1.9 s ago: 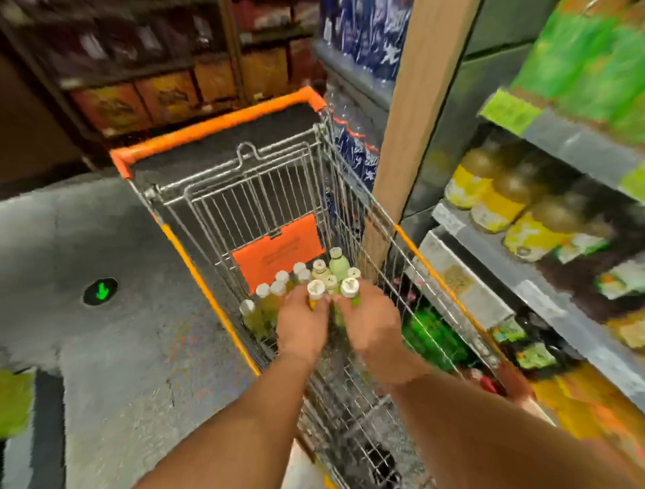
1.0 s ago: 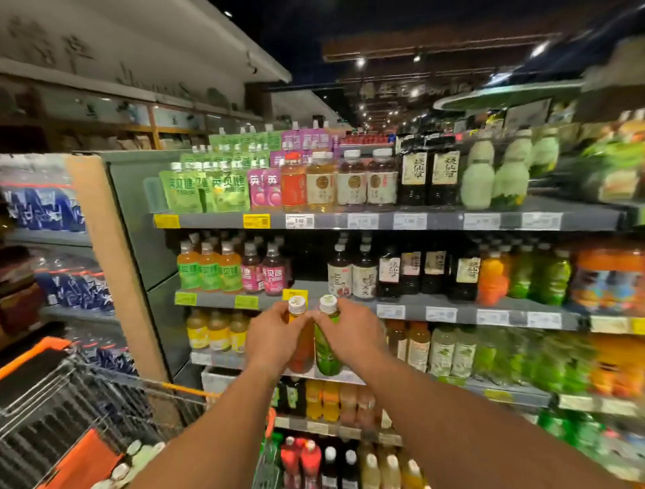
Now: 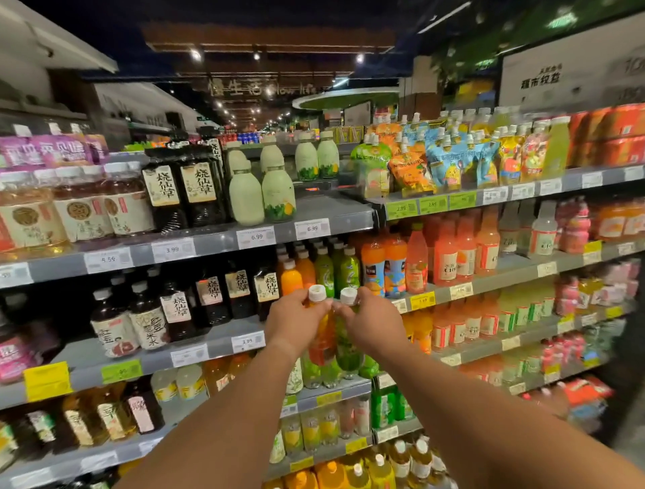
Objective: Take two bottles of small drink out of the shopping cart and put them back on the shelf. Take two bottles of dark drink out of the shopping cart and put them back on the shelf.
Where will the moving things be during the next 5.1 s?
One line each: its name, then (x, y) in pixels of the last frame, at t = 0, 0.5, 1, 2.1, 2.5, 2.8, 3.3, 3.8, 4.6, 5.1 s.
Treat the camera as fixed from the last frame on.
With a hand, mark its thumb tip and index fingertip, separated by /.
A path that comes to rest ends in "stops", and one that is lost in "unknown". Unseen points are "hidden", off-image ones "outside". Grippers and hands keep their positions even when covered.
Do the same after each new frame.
small orange drink bottle: (321, 328) (316, 279) (315, 283) (318, 286) (312, 283) stops
small green drink bottle: (348, 332) (336, 280) (334, 277) (334, 283) stops
left hand: (331, 297)/(321, 299) (322, 265)/(318, 261) (321, 261)/(307, 267) (318, 262)/(309, 255) (274, 295)/(265, 299) (141, 379)/(133, 398) outside outside outside outside
right hand: (334, 299)/(354, 303) (332, 265)/(342, 262) (327, 257)/(338, 259) (328, 262)/(334, 252) (297, 292)/(303, 288) (181, 364)/(192, 355) outside outside outside outside

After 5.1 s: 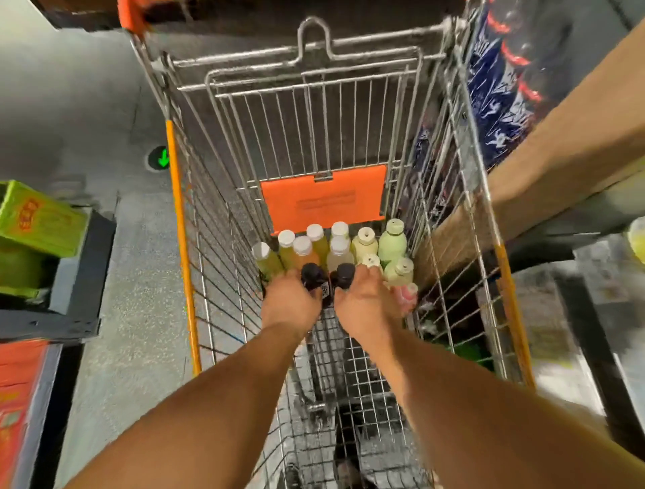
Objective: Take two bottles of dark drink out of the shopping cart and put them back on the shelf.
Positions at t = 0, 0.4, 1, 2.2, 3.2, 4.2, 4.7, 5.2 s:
dark drink bottle with black cap: (314, 283) (315, 285) (318, 259) hidden hidden hidden hidden hidden
dark drink bottle with black cap: (344, 282) (341, 287) (354, 262) hidden hidden hidden hidden hidden
left hand: (318, 289)/(301, 278) (321, 291)/(305, 279) (297, 272)/(303, 250) unknown
right hand: (342, 286)/(358, 278) (346, 291)/(352, 264) (359, 283)/(364, 259) unknown

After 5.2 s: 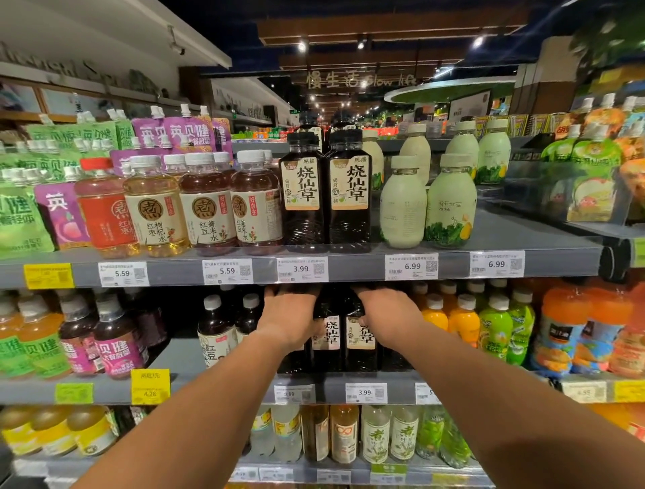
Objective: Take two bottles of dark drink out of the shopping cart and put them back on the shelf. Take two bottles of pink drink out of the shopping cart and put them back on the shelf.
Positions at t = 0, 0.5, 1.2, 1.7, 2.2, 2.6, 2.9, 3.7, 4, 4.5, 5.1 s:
dark drink bottle with black cap: (326, 335) (317, 354) stops
dark drink bottle with black cap: (360, 335) (341, 367) stops
left hand: (323, 327)/(317, 298) (305, 335)/(299, 318) outside outside outside outside outside outside outside outside outside
right hand: (361, 317)/(366, 306) (329, 337)/(335, 309) outside outside outside outside outside outside outside outside unknown

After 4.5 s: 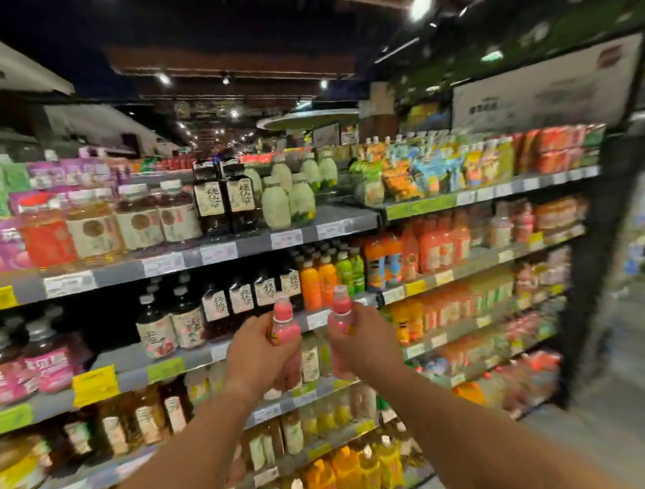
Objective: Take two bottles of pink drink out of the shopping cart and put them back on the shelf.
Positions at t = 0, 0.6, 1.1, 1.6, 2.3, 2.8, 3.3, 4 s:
pink drink bottle: (285, 341) (456, 298) (552, 265) (568, 243) (566, 221) (547, 209) (528, 216) (527, 217)
pink drink bottle: (342, 332) (521, 307) (613, 272) (615, 251) (593, 219) (559, 206) (540, 212) (537, 214)
left hand: (295, 338)/(287, 338) (472, 296)/(455, 297) (571, 262)/(559, 259) (585, 237)/(571, 239) (575, 215)/(567, 219) (557, 202)/(547, 204) (535, 212)/(528, 213) (533, 216)/(529, 212)
right hand: (331, 322)/(340, 321) (513, 302)/(522, 303) (605, 266)/(614, 271) (607, 241)/(614, 246) (591, 214)/(597, 218) (557, 201)/(561, 204) (543, 209)/(543, 209) (538, 211)/(537, 203)

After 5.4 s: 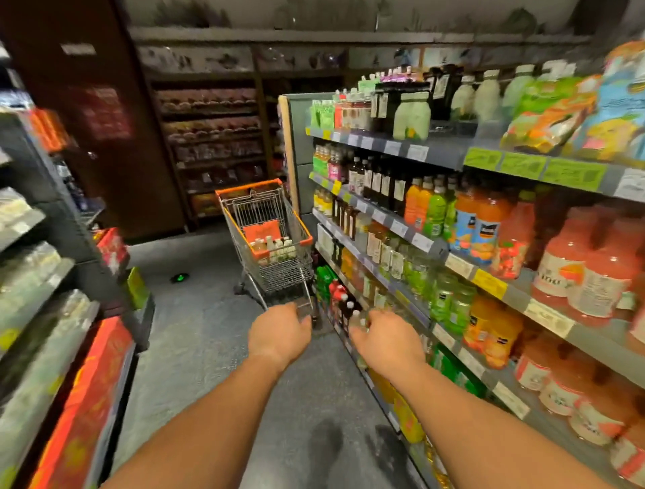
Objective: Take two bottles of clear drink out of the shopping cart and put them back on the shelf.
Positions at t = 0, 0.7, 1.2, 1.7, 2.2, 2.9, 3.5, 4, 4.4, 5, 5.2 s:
translucent peach drink bottle: (271, 251) (271, 251) (271, 251) (271, 251) (271, 251) (261, 250) (259, 244) (257, 204) (269, 175) (314, 179) (326, 181)
cloudy clear drink bottle: (280, 250) (280, 250) (280, 250) (280, 250) (280, 250) (272, 250) (269, 243) (269, 208) (287, 180) (327, 187) (337, 193)
left hand: (308, 315)/(295, 319) (272, 257)/(266, 264) (259, 224)/(256, 231) (259, 208)/(255, 212) (260, 216)/(257, 219) (263, 242)/(261, 245) (261, 235)/(260, 237) (258, 194)/(255, 196) (269, 160)/(267, 163) (309, 158)/(307, 160) (320, 158)/(315, 161)
right hand: (352, 319)/(367, 324) (306, 253)/(316, 258) (279, 223)/(285, 229) (271, 209)/(278, 212) (270, 214)/(277, 217) (267, 242)/(271, 241) (264, 233)/(267, 235) (262, 193)/(268, 195) (276, 160)/(284, 164) (310, 160)/(315, 164) (319, 161)/(324, 166)

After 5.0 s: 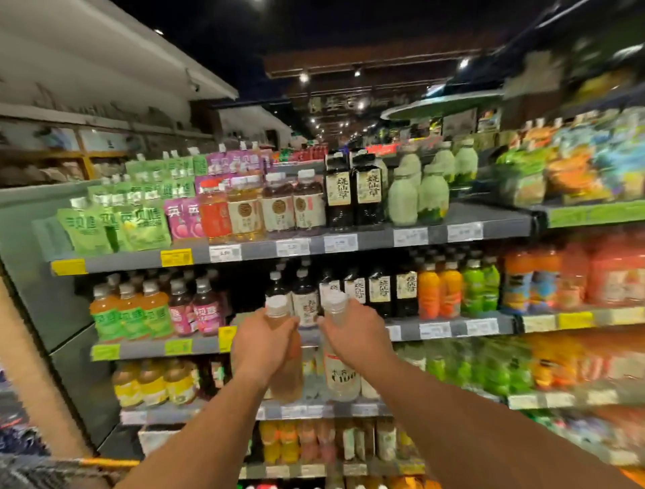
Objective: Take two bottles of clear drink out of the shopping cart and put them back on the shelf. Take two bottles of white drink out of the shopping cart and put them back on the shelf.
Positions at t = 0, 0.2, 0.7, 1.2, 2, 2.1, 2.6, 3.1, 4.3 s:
translucent peach drink bottle: (283, 350) (356, 336) (494, 357) outside outside outside outside outside outside
cloudy clear drink bottle: (340, 347) (414, 341) (566, 366) outside outside outside outside outside outside
left hand: (295, 315)/(283, 323) (362, 300)/(349, 311) (500, 321)/(486, 332) outside outside outside outside outside outside
right hand: (321, 316)/(338, 319) (391, 306)/(406, 308) (534, 319)/(553, 335) outside outside outside outside outside outside

